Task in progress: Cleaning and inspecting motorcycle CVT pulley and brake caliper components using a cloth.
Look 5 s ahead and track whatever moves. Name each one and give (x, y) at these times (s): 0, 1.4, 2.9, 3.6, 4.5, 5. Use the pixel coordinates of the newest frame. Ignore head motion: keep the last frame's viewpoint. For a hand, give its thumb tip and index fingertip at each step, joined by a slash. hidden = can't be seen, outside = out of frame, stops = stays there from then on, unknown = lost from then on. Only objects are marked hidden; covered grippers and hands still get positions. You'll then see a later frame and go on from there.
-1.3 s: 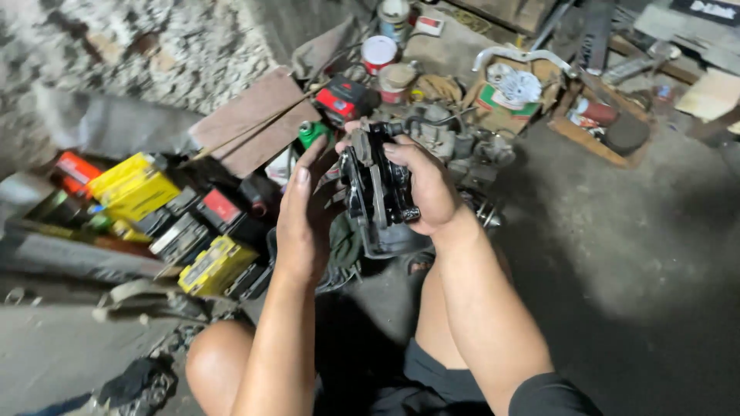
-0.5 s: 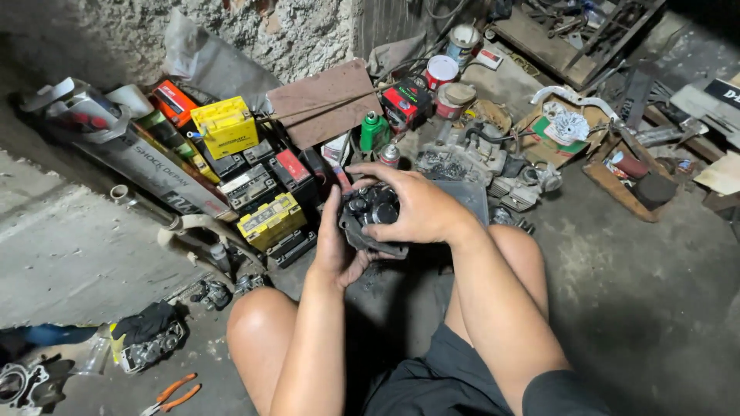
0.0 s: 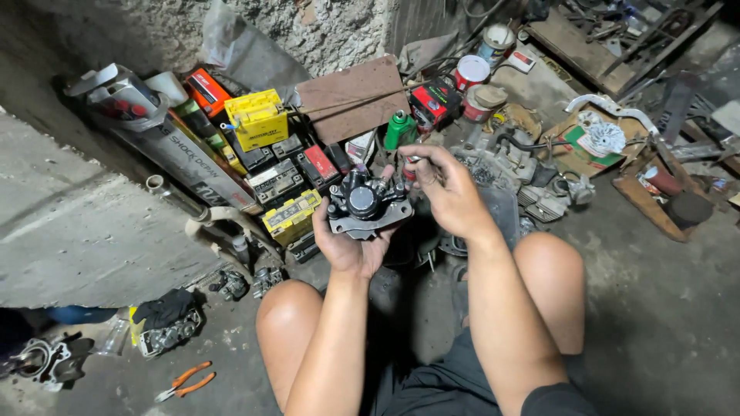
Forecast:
black brake caliper: (367, 205) (442, 173) (423, 150) (424, 150) (422, 172) (405, 176)
left hand: (324, 195)/(359, 166) (393, 175)/(403, 135) (371, 145)/(412, 124) (371, 146)/(413, 127) (400, 173)/(394, 156) (396, 176)/(378, 153)
right hand: (420, 162)/(403, 152) (468, 137)/(455, 138) (430, 215)/(449, 121) (447, 171)/(459, 110) (480, 150)/(444, 142) (464, 165)/(442, 147)

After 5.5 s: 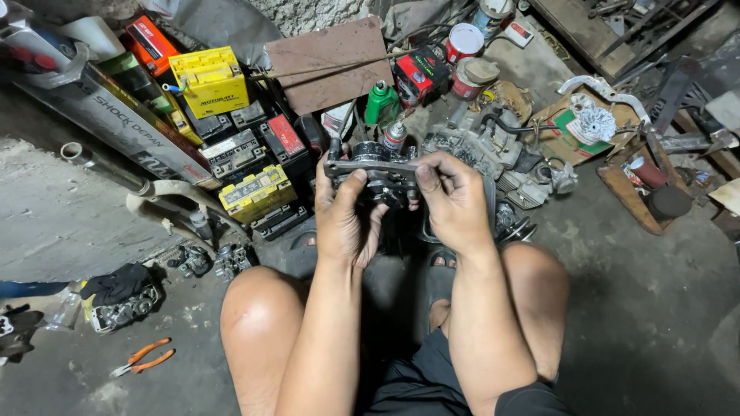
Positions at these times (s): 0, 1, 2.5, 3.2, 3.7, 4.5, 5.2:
black brake caliper: (372, 174) (423, 210) (361, 145) (358, 154) (367, 161) (360, 162) (358, 162)
brake pad with hooked arm: hidden hidden (361, 149) (357, 160) (361, 168) stops
left hand: (364, 171)/(338, 150) (402, 201)/(411, 180) (323, 136)/(362, 130) (342, 146)/(339, 140) (393, 156)/(343, 128) (376, 156)/(336, 137) (384, 158)/(323, 146)
right hand: (422, 167)/(408, 167) (431, 149)/(432, 176) (386, 159)/(403, 123) (406, 144)/(396, 134) (412, 166)/(413, 147) (403, 161)/(399, 154) (403, 163)/(405, 148)

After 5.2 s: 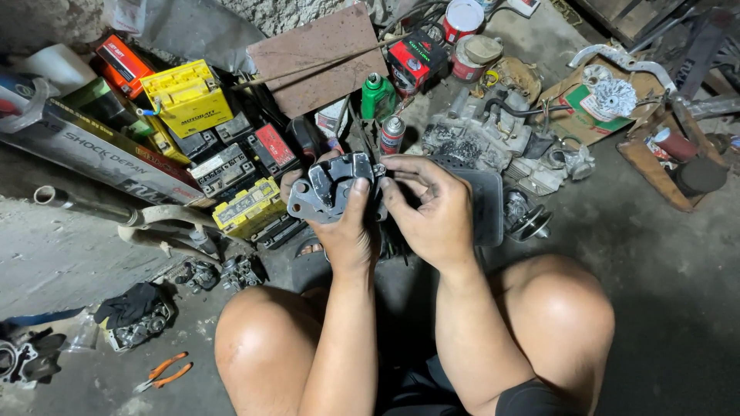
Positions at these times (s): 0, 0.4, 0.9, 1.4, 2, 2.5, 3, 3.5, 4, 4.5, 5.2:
black brake caliper: (336, 185) (334, 186) (342, 186) (345, 189) (332, 191) (332, 195) (334, 196) (343, 197) (339, 194) (335, 191) (352, 183)
brake pad with hooked arm: (334, 192) (331, 193) (344, 196) (348, 199) (329, 200) (330, 204) (335, 204) (345, 207) (339, 203) (336, 199) (349, 192)
small metal retaining clip: (380, 170) (378, 169) (391, 176) (395, 182) (374, 183) (374, 189) (384, 194) (394, 199) (389, 194) (385, 180) (409, 155)
left hand: (363, 179)/(299, 171) (362, 180)/(298, 178) (375, 182)/(305, 173) (382, 184)/(315, 176) (355, 181)/(314, 166) (362, 181)/(315, 158) (365, 194)/(311, 171) (377, 199)/(319, 171) (371, 194)/(319, 168) (362, 186)/(307, 168) (358, 167)/(323, 163)
right hand: (383, 184)/(383, 168) (389, 181)/(387, 174) (393, 189)/(395, 191) (405, 189)/(407, 183) (374, 199)/(378, 180) (385, 196)/(382, 190) (392, 195)/(393, 196) (401, 185)/(399, 192) (396, 191)/(399, 180) (395, 175)/(396, 176) (410, 155)/(410, 155)

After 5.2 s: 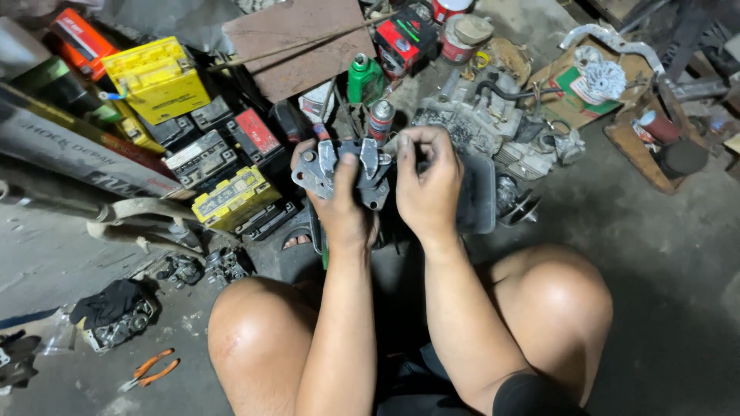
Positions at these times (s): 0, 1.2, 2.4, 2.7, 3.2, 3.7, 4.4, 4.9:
black brake caliper: (342, 170) (383, 151) (342, 169) (327, 174) (317, 171) (379, 153) (386, 154) (374, 159)
brake pad with hooked arm: (339, 179) (383, 157) (344, 176) (329, 181) (318, 178) (380, 159) (386, 161) (375, 164)
small metal retaining clip: (404, 140) (456, 180) hidden hidden hidden hidden hidden hidden
metal brake pad pin: hidden hidden (377, 155) (357, 160) (359, 161) (443, 153) (458, 170) hidden
left hand: (348, 153)/(310, 147) (391, 134)/(362, 127) (302, 155)/(331, 144) (280, 163)/(315, 146) (274, 163)/(303, 140) (366, 130)/(352, 126) (354, 139)/(359, 123) (316, 153)/(336, 132)
right hand: (404, 140)/(404, 140) (453, 182)/(454, 178) (383, 171)/(380, 151) (357, 176)/(357, 157) (364, 169)/(366, 164) (447, 167)/(447, 161) (455, 172)/(457, 169) (404, 168)/(408, 143)

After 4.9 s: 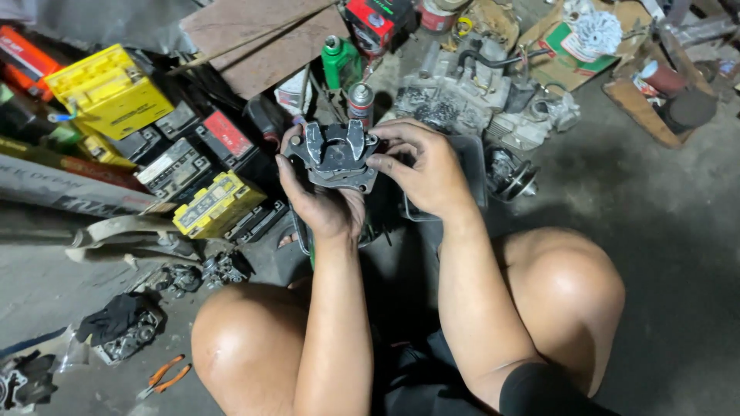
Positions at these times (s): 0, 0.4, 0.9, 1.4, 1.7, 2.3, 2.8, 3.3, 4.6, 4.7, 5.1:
black brake caliper: (335, 154) (299, 163) (297, 172) (300, 172) (298, 169) (300, 156) (292, 152) (292, 157) (358, 137) (358, 137) (351, 144)
brake pad with hooked arm: (338, 159) (304, 169) (302, 181) (305, 183) (302, 186) (271, 202) (261, 207) (258, 224) (361, 169) (362, 170) (383, 162)
left hand: (272, 156)/(291, 130) (240, 168)/(248, 147) (228, 177)/(249, 149) (230, 173)/(259, 144) (221, 175)/(256, 140) (223, 198)/(252, 152) (232, 195)/(249, 161) (222, 195)/(244, 162) (313, 132)/(321, 122) (312, 133)/(320, 122) (325, 127)/(323, 126)
right hand: (368, 161)/(370, 133) (330, 172)/(340, 146) (325, 181)/(343, 160) (332, 185)/(352, 167) (327, 193)/(346, 173) (292, 227)/(309, 211) (289, 228)/(281, 205) (292, 225)/(288, 213) (389, 169)/(393, 158) (392, 167)/(396, 153) (413, 143)/(427, 135)

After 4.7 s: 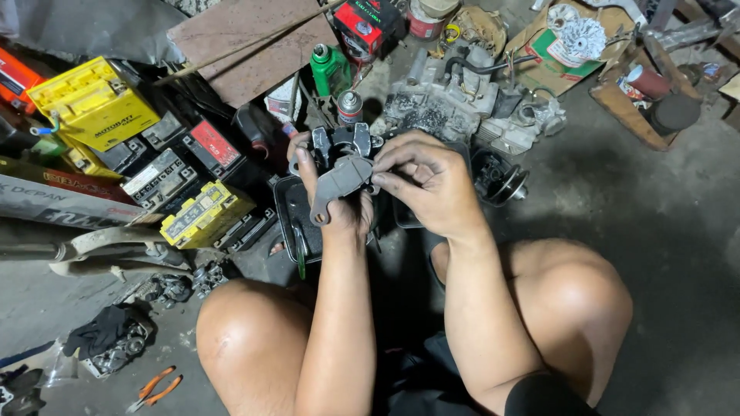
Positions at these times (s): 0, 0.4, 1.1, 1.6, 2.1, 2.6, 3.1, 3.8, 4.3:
black brake caliper: (339, 147) (333, 154) (315, 154) (320, 157) (323, 155) (329, 160) (305, 158) (300, 163) (308, 157)
brake pad with hooked arm: (342, 181) (364, 172) (441, 183) (441, 188) hidden hidden hidden hidden hidden
small oval brake pad: hidden hidden (325, 167) (329, 169) (329, 170) (334, 176) (324, 184) (323, 197) (348, 193)
left hand: (292, 145)/(300, 132) (306, 138)/(305, 136) (275, 135)/(273, 134) (279, 138)/(285, 139) (270, 145)/(290, 139) (264, 157)/(289, 141) (255, 154)/(268, 147) (245, 172)/(253, 155) (259, 168)/(269, 146)
right hand: (372, 178)/(376, 164) (394, 153)/(408, 145) (443, 157)/(446, 151) (444, 160)/(438, 152) (442, 150)/(435, 143) (368, 170)/(371, 152) (358, 181)/(361, 171) (360, 196)/(361, 190) (385, 188)/(385, 175)

